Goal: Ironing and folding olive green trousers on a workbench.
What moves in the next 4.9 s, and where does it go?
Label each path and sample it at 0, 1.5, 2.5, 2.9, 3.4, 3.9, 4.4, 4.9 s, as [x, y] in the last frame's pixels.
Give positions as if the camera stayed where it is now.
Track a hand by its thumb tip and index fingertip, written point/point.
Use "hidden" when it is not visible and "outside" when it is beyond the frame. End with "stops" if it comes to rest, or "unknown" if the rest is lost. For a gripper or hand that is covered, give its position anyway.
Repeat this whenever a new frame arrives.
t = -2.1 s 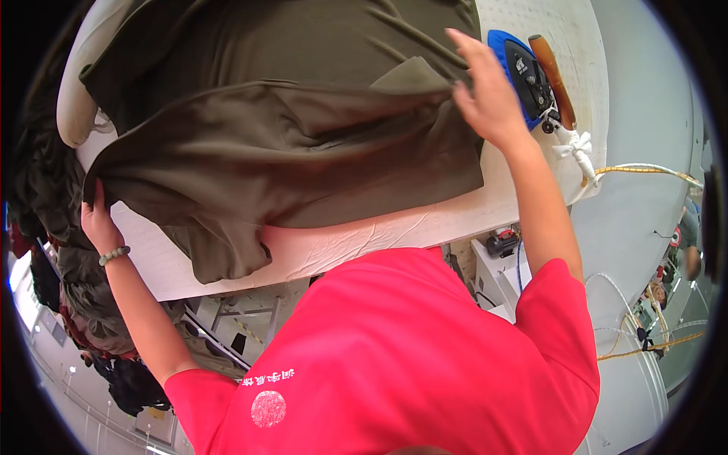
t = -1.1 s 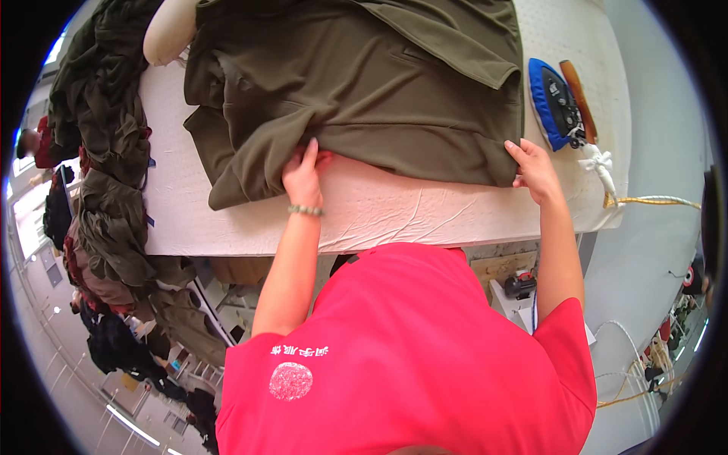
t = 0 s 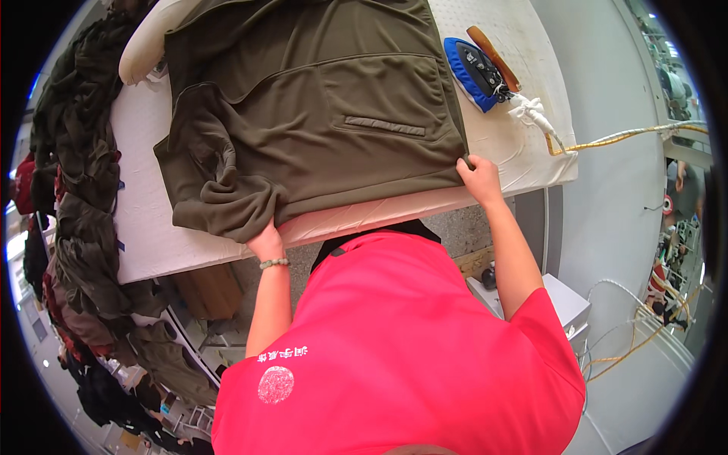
olive green fleece jacket: [313, 114] [299, 135] [309, 128] [310, 124] [316, 118] [321, 102] [318, 121] [317, 141]
left hand: [269, 207]/[259, 202] [182, 118]/[176, 118] [182, 131]/[180, 128] [172, 129]/[166, 131] [274, 178]/[278, 174] [250, 164]/[250, 155] [270, 179]/[263, 177] [303, 206]/[294, 207]
right hand: [461, 162]/[471, 170] [418, 51]/[451, 43] [419, 57]/[425, 42] [450, 74]/[463, 74] [460, 132]/[459, 133] [471, 127]/[469, 123] [459, 145]/[461, 130] [438, 152]/[440, 140]

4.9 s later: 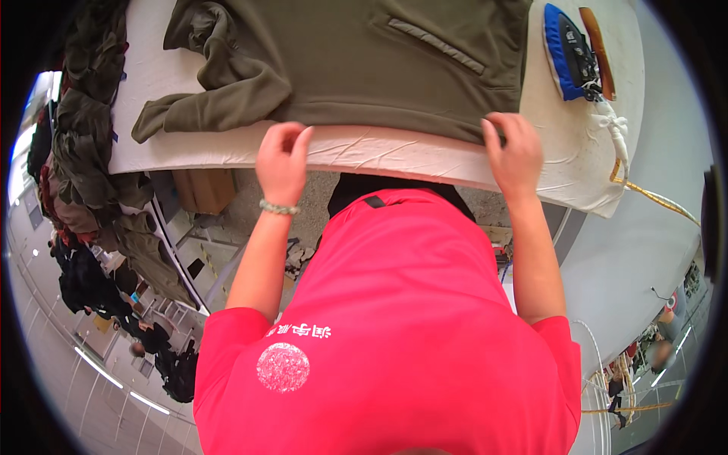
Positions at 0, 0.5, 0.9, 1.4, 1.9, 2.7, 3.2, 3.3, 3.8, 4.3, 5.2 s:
olive green fleece jacket: [347, 57] [341, 59] [355, 45] [356, 35] [369, 74] [369, 74] [369, 74] [369, 74] [376, 70] [348, 47] [346, 63]
blue steam iron with wooden handle: [576, 53] [576, 53] [576, 53] [576, 53] [576, 53] [572, 50] [580, 56] [559, 61] [470, 116] [346, 93] [438, 53]
left hand: [308, 126]/[297, 125] [307, 105]/[302, 104] [310, 108]/[308, 106] [467, 94]/[474, 56] [309, 65]/[282, 40] [500, 179]/[518, 139] [488, 173]/[501, 143] [379, 130]/[360, 109] [275, 111]/[281, 126] [279, 118]/[287, 133] [299, 112]/[307, 117]
right hand: [488, 119]/[495, 107] [371, 112]/[377, 106] [478, 124]/[490, 130] [506, 88]/[523, 82] [449, 84]/[466, 44] [573, 59]/[600, 41] [587, 57]/[596, 78] [573, 64]/[580, 77] [490, 124]/[487, 95] [356, 90]/[361, 62] [449, 54]/[473, 42]

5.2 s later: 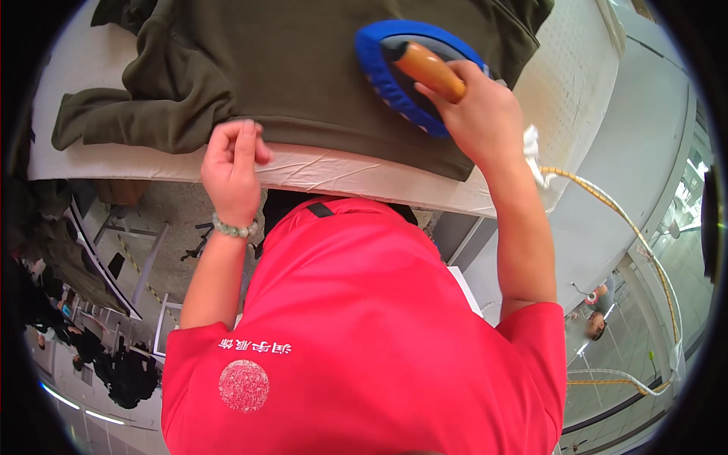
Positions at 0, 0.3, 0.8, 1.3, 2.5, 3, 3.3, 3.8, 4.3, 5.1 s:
olive green fleece jacket: [313, 68] [313, 68] [364, 46] [357, 23] [442, 40] [394, 19] [394, 19] [337, 3] [335, 11] [321, 11]
blue steam iron with wooden handle: [421, 75] [526, 118] [538, 127] [538, 127] [525, 118] [510, 98] [508, 99] [539, 109] [549, 115] [549, 115]
left hand: [248, 127]/[256, 131] [394, 6]/outside outside unknown
right hand: [437, 83]/[463, 73] [535, 120]/[541, 126] [455, 101]/[484, 94] [435, 101]/[457, 103] [533, 128]/[547, 122] [518, 113]/[531, 95] [513, 120]/[522, 100] [546, 112]/[556, 102] [482, 166]/[482, 150] [458, 140]/[454, 141]

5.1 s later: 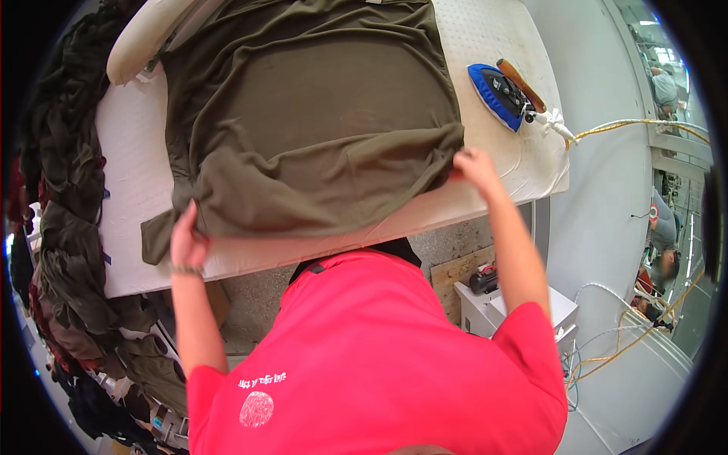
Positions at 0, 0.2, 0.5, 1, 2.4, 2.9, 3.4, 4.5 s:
olive green fleece jacket: [313, 119] [293, 32] [310, 93] [309, 120] [336, 127] [312, 128] [302, 139] [311, 115]
blue steam iron with wooden handle: [503, 93] [503, 93] [503, 93] [503, 93] [496, 93] [488, 169] [330, 191] [507, 132]
left hand: [191, 204]/[197, 195] [106, 147]/[110, 131] [199, 191]/[203, 195] [210, 214]/[213, 223] [468, 173]/[467, 139] [196, 233]/[181, 242] [215, 220]/[215, 231] [206, 216]/[216, 227]
right hand: [453, 159]/[453, 162] [516, 68]/[513, 58] [468, 139]/[462, 128] [467, 143]/[468, 149] [500, 84]/[516, 67] [499, 170]/[504, 158] [326, 201]/[348, 181] [515, 118]/[527, 121]

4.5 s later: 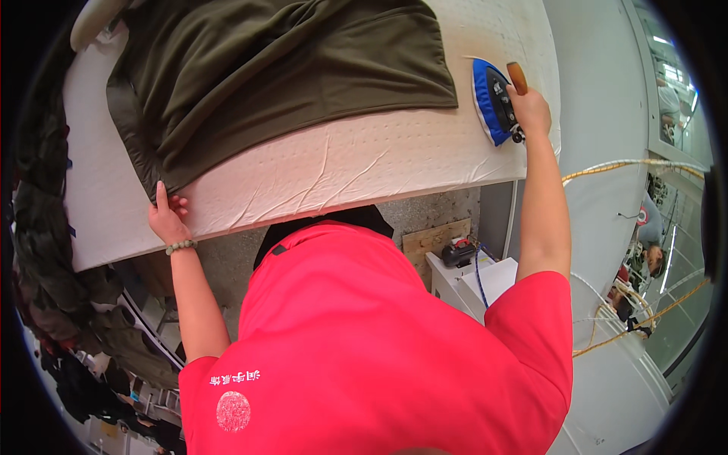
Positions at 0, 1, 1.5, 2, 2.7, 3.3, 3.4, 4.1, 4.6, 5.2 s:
olive green fleece jacket: [279, 68] [276, 61] [268, 35] [267, 47] outside [305, 116] [301, 119] [287, 131] [263, 235] outside
left hand: [161, 181]/[171, 192] [168, 182]/[156, 186] [123, 103]/[126, 113] [118, 116]/[131, 115] [138, 29]/outside [157, 210]/[147, 191] [130, 217]/[136, 193] [84, 229]/[93, 201] [53, 245]/[61, 220] unknown
right hand: [509, 90]/[522, 95] [454, 94]/[462, 98] [447, 8]/[449, 16] [453, 7]/[446, 15] [438, 37]/[428, 34] [469, 119]/[438, 125] [461, 146]/[429, 147] [456, 191]/[466, 176] [596, 219]/[591, 191] [545, 18]/[537, 25]

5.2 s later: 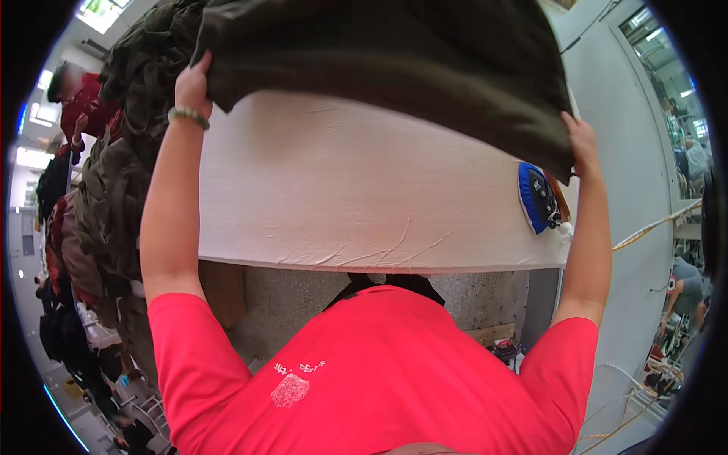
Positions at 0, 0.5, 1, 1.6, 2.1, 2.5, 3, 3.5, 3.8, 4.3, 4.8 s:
olive green fleece jacket: [392, 51] [369, 139] [360, 153] [374, 175] [384, 164] [375, 166] [382, 147] [381, 142] [374, 142] [381, 144] [407, 147]
left hand: [208, 49]/[216, 50] [213, 187]/[217, 185] [345, 182]/[329, 153] [338, 130]/[335, 106] [301, 79]/[295, 74] [359, 91]/[364, 85] [344, 119]/[344, 118] [266, 194]/[244, 191] [328, 189]/[330, 192] [317, 223]/[306, 213] [395, 205]/[383, 191]
right hand: [562, 113]/[559, 121] [525, 192]/[522, 199] [493, 207]/[500, 209] [450, 115]/[457, 120] [491, 77]/[491, 83] [477, 83]/[484, 89] [480, 119]/[480, 122] [485, 174]/[495, 168] [482, 197]/[492, 198] [494, 195]/[499, 202] [540, 184]/[553, 167]

